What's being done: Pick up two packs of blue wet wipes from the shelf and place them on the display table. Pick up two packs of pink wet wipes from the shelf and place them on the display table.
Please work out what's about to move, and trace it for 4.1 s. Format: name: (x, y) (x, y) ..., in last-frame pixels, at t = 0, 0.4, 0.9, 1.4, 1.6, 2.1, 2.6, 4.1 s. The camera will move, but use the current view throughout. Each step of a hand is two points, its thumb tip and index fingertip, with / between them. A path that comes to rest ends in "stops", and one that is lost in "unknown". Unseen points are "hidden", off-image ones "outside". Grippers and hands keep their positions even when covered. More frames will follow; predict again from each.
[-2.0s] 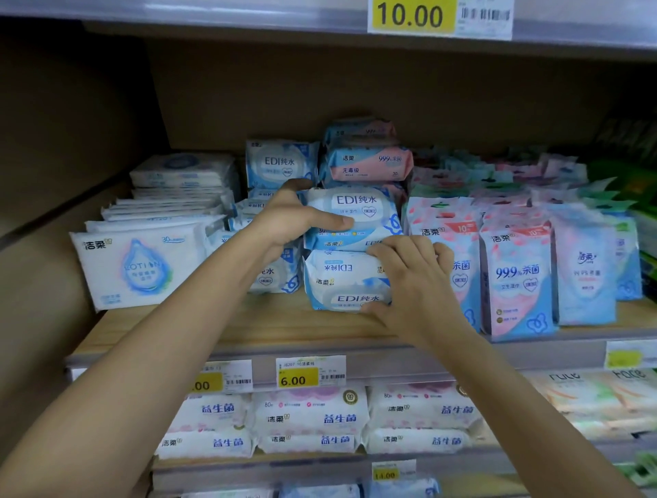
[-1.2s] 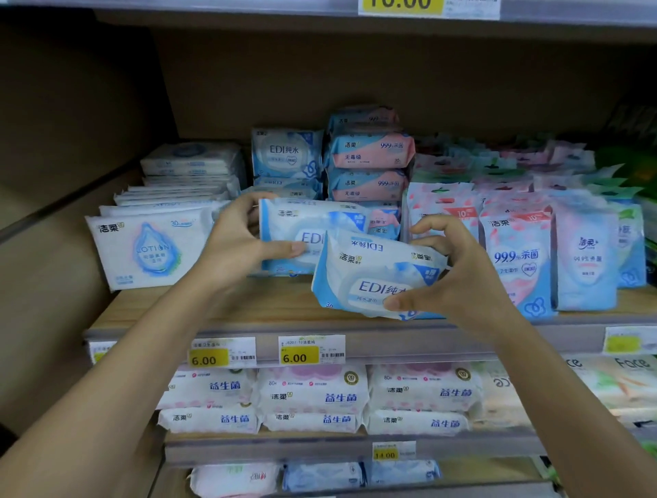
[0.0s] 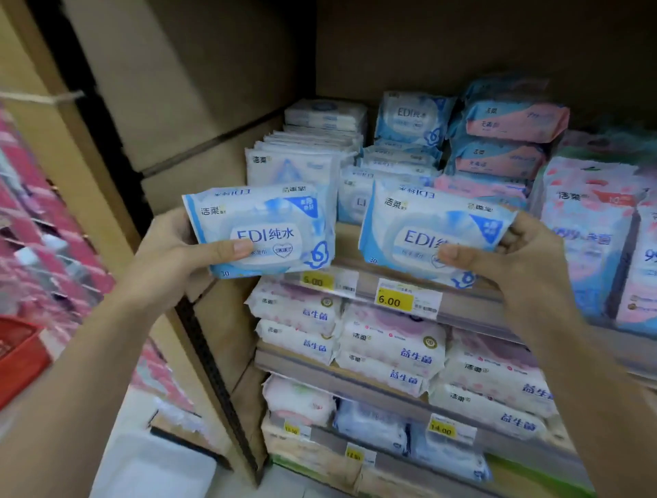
blue EDI wet wipes pack: (261, 231) outside hidden hidden hidden hidden hidden hidden
blue EDI wet wipes pack: (433, 234) (276, 456) hidden hidden hidden hidden hidden hidden
left hand: (256, 254)/(257, 217) outside unknown
right hand: (447, 260)/(464, 215) (297, 488)/(292, 420) unknown

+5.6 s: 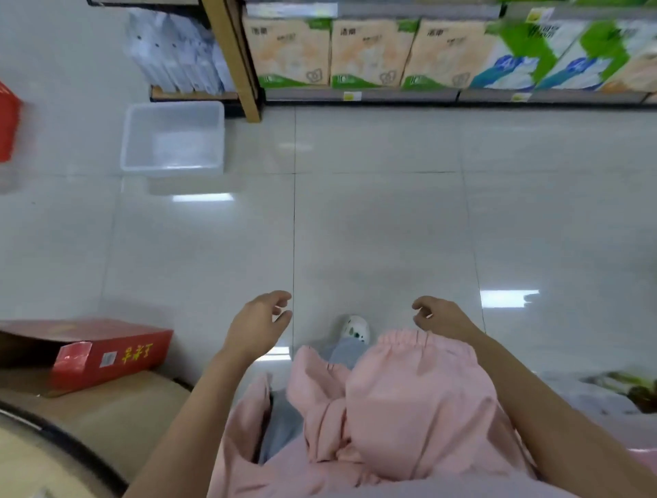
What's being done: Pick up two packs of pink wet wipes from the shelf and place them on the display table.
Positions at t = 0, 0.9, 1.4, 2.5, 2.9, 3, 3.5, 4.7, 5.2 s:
pink and blue 99.9% wipes pouch: hidden hidden outside outside outside outside outside outside (405, 13)
left hand: (288, 310)/(290, 295) (324, 21)/(327, 21) outside outside outside outside outside outside outside
right hand: (418, 318)/(414, 310) (433, 94)/(434, 95) outside outside outside outside outside outside outside

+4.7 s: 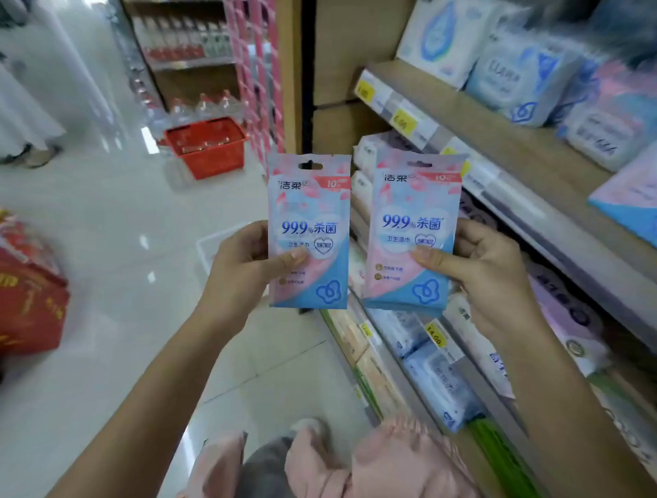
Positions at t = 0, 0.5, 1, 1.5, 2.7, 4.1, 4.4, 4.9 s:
pink and blue 99.9% wipes pouch: (309, 231) outside hidden hidden outside outside outside outside
pink and blue 99.9% wipes pouch: (413, 230) outside outside outside outside outside outside outside
left hand: (297, 262)/(295, 241) outside unknown
right hand: (408, 263)/(412, 232) outside outside outside outside outside outside outside

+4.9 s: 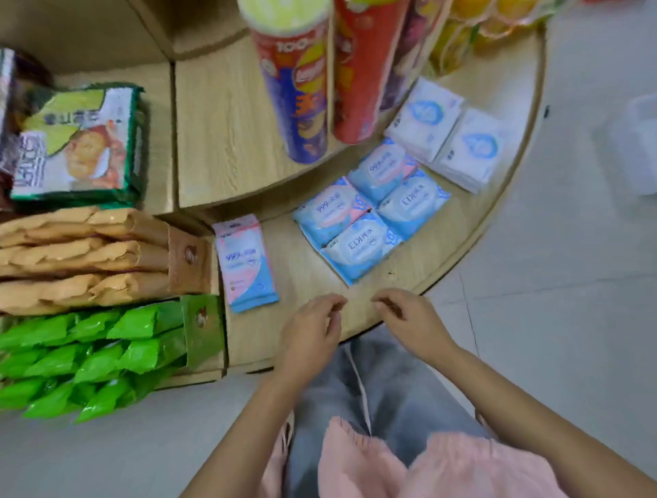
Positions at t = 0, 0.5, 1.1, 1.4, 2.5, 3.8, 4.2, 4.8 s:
left hand: (337, 315)/(346, 303) (645, 346)/(653, 340) outside outside unknown
right hand: (376, 305)/(370, 302) (636, 462)/(621, 447) outside outside unknown

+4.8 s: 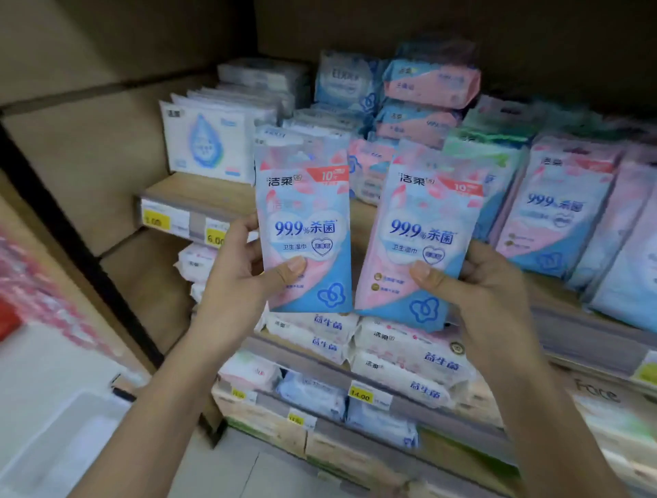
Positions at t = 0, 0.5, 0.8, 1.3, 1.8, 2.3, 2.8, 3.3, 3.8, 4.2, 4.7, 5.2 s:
pink and blue 99.9% wipes pouch: (305, 228) outside hidden hidden hidden hidden hidden hidden hidden hidden hidden hidden
pink and blue 99.9% wipes pouch: (421, 236) outside hidden hidden hidden hidden hidden hidden hidden hidden hidden hidden
left hand: (304, 270)/(282, 225) outside unknown
right hand: (418, 276)/(418, 242) outside unknown

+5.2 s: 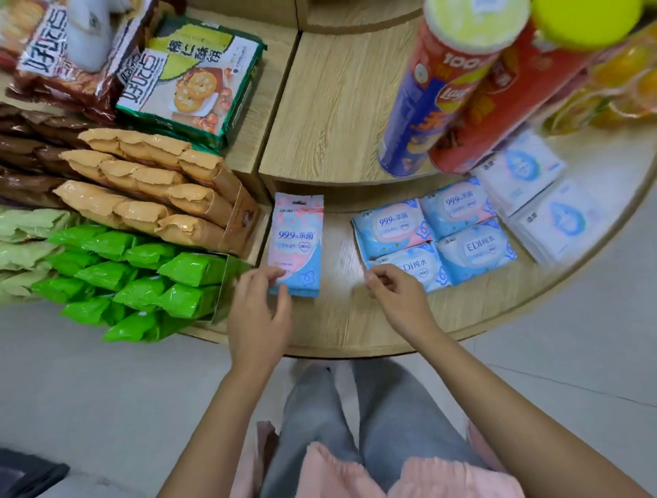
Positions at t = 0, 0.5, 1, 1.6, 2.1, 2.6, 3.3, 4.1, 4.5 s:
left hand: (278, 286)/(281, 274) (528, 412)/(522, 404) outside outside outside unknown
right hand: (367, 277)/(363, 278) outside/(541, 487) outside outside outside unknown

